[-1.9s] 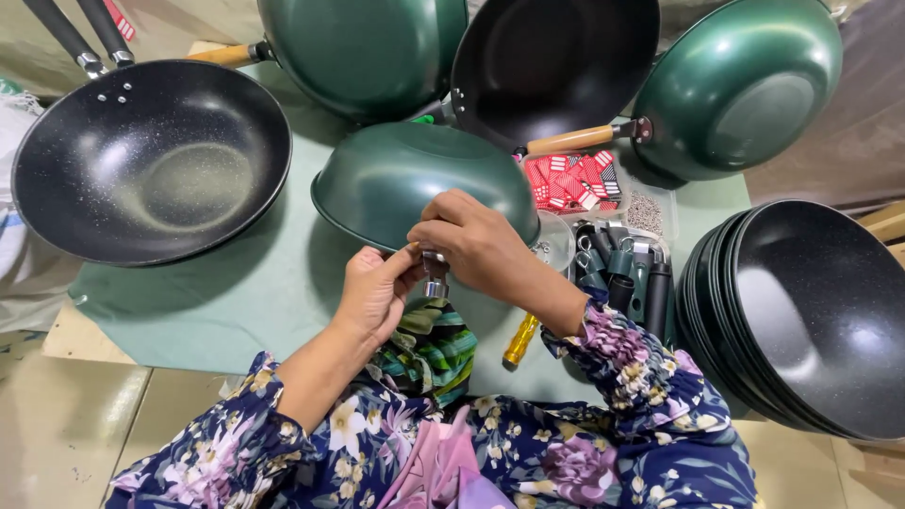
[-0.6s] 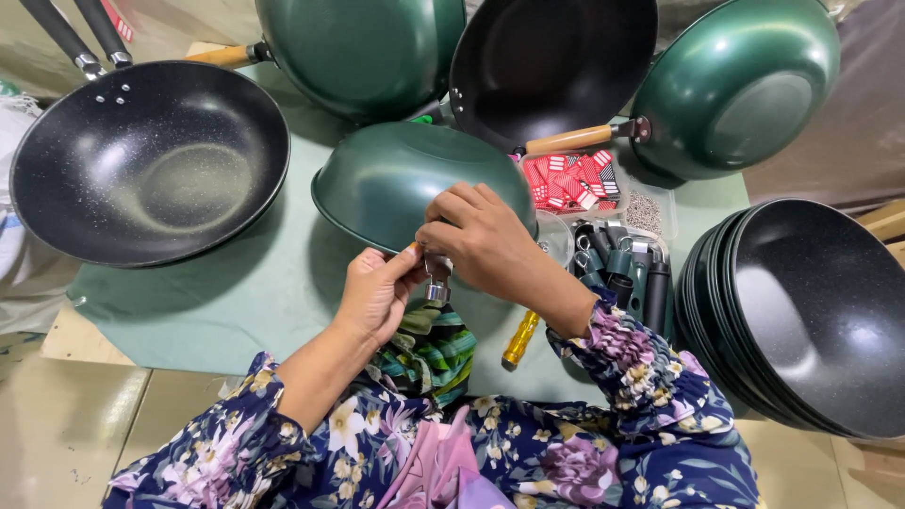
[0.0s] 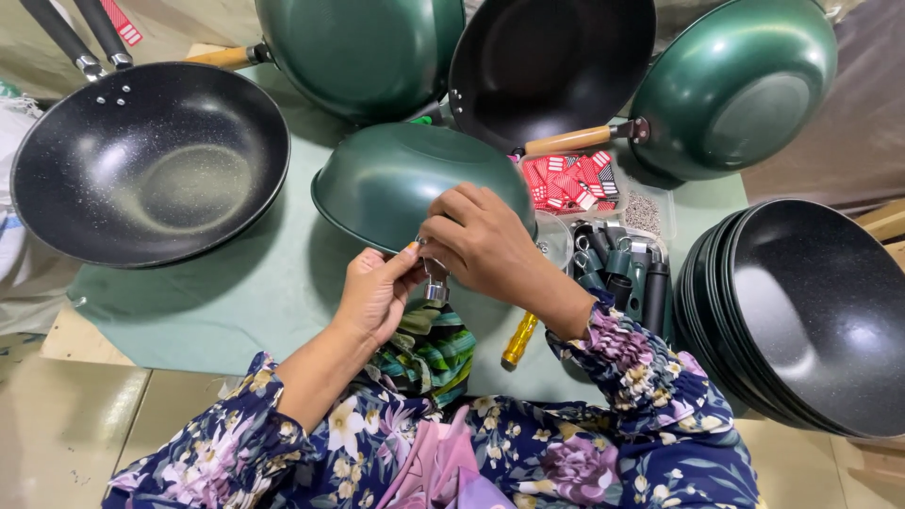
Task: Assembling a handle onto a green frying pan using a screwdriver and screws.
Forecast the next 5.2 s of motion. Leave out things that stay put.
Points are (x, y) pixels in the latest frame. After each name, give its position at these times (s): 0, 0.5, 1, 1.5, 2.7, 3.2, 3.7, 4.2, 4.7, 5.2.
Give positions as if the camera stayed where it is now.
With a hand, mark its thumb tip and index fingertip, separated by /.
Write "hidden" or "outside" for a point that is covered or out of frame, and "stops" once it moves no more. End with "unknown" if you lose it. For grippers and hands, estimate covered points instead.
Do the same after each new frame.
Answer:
right hand: (413, 244)/(433, 238) (416, 235)/(429, 242) (422, 233)/(426, 239) (414, 236)/(430, 238) (419, 234)/(430, 241) (421, 238)/(427, 244) (420, 234)/(430, 243) (451, 226)/(455, 227) (438, 226)/(449, 233) (463, 249)/(466, 243)

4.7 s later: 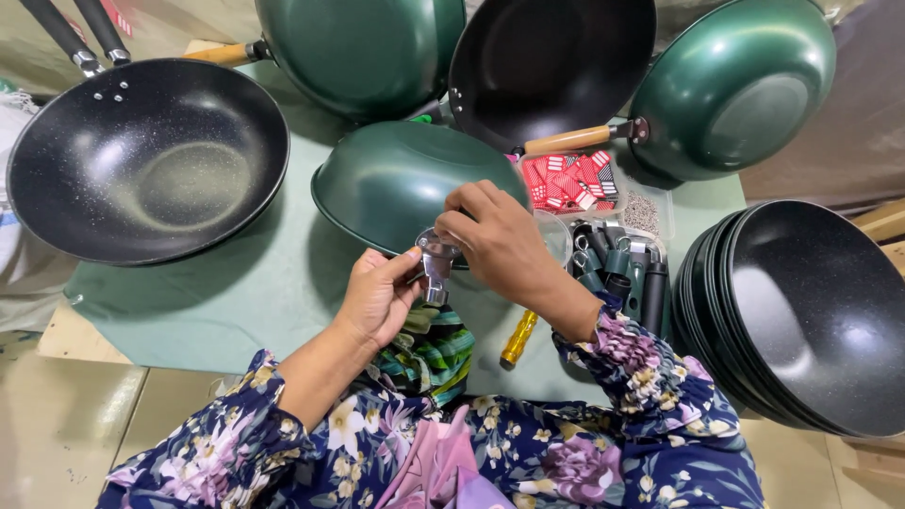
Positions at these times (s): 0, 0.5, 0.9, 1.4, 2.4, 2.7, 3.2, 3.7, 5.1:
silver metal handle bracket: (437, 263) (435, 260) (433, 260) (434, 262) (436, 277) (436, 265) (436, 262) (438, 279) (439, 245)
right hand: (437, 225)/(449, 232) (463, 249)/(466, 243) (453, 242)/(465, 243) (441, 228)/(450, 230) (415, 232)/(432, 240) (432, 226)/(438, 228) (441, 227)/(448, 229) (425, 234)/(428, 240) (466, 274)/(471, 233)

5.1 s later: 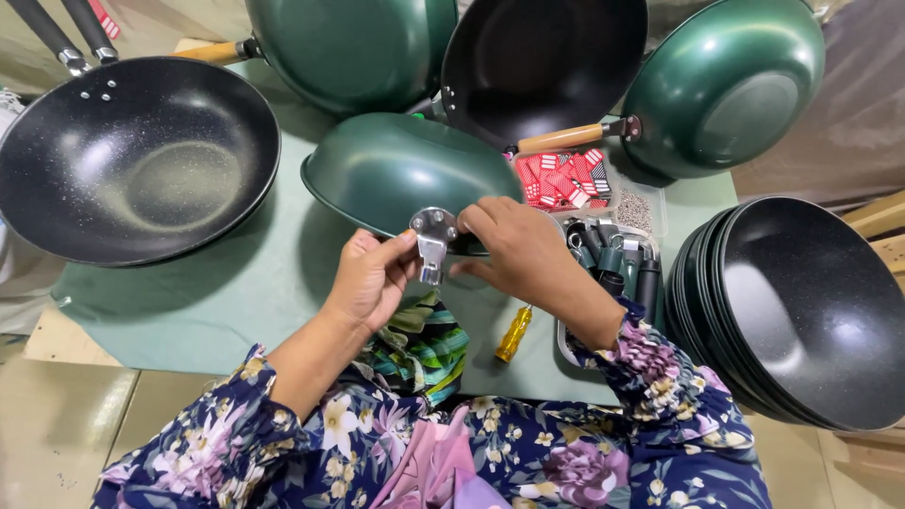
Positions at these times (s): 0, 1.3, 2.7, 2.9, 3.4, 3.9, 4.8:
green frying pan with black interior: (412, 178) (447, 170) (408, 213) (410, 214) (410, 214) (409, 214) (404, 220)
silver metal handle bracket: (433, 242) (559, 218) (535, 224) (535, 224) (535, 224) (532, 226) (527, 229)
yellow-handled screwdriver: (519, 324) (519, 324) (519, 324) (515, 334) (499, 311) (483, 232) (452, 215)
left hand: (413, 239)/(406, 225) (549, 185)/(533, 190) (490, 220)/(494, 211) (486, 218)/(489, 207) (496, 223)/(498, 223) (492, 223)/(493, 228) (430, 229)/(433, 218)
right hand: (460, 271)/(465, 230) (507, 247)/(518, 263) (522, 304)/(517, 304) (508, 309)/(503, 306) (509, 322)/(496, 308) (491, 242)/(488, 218) (522, 211)/(518, 212)

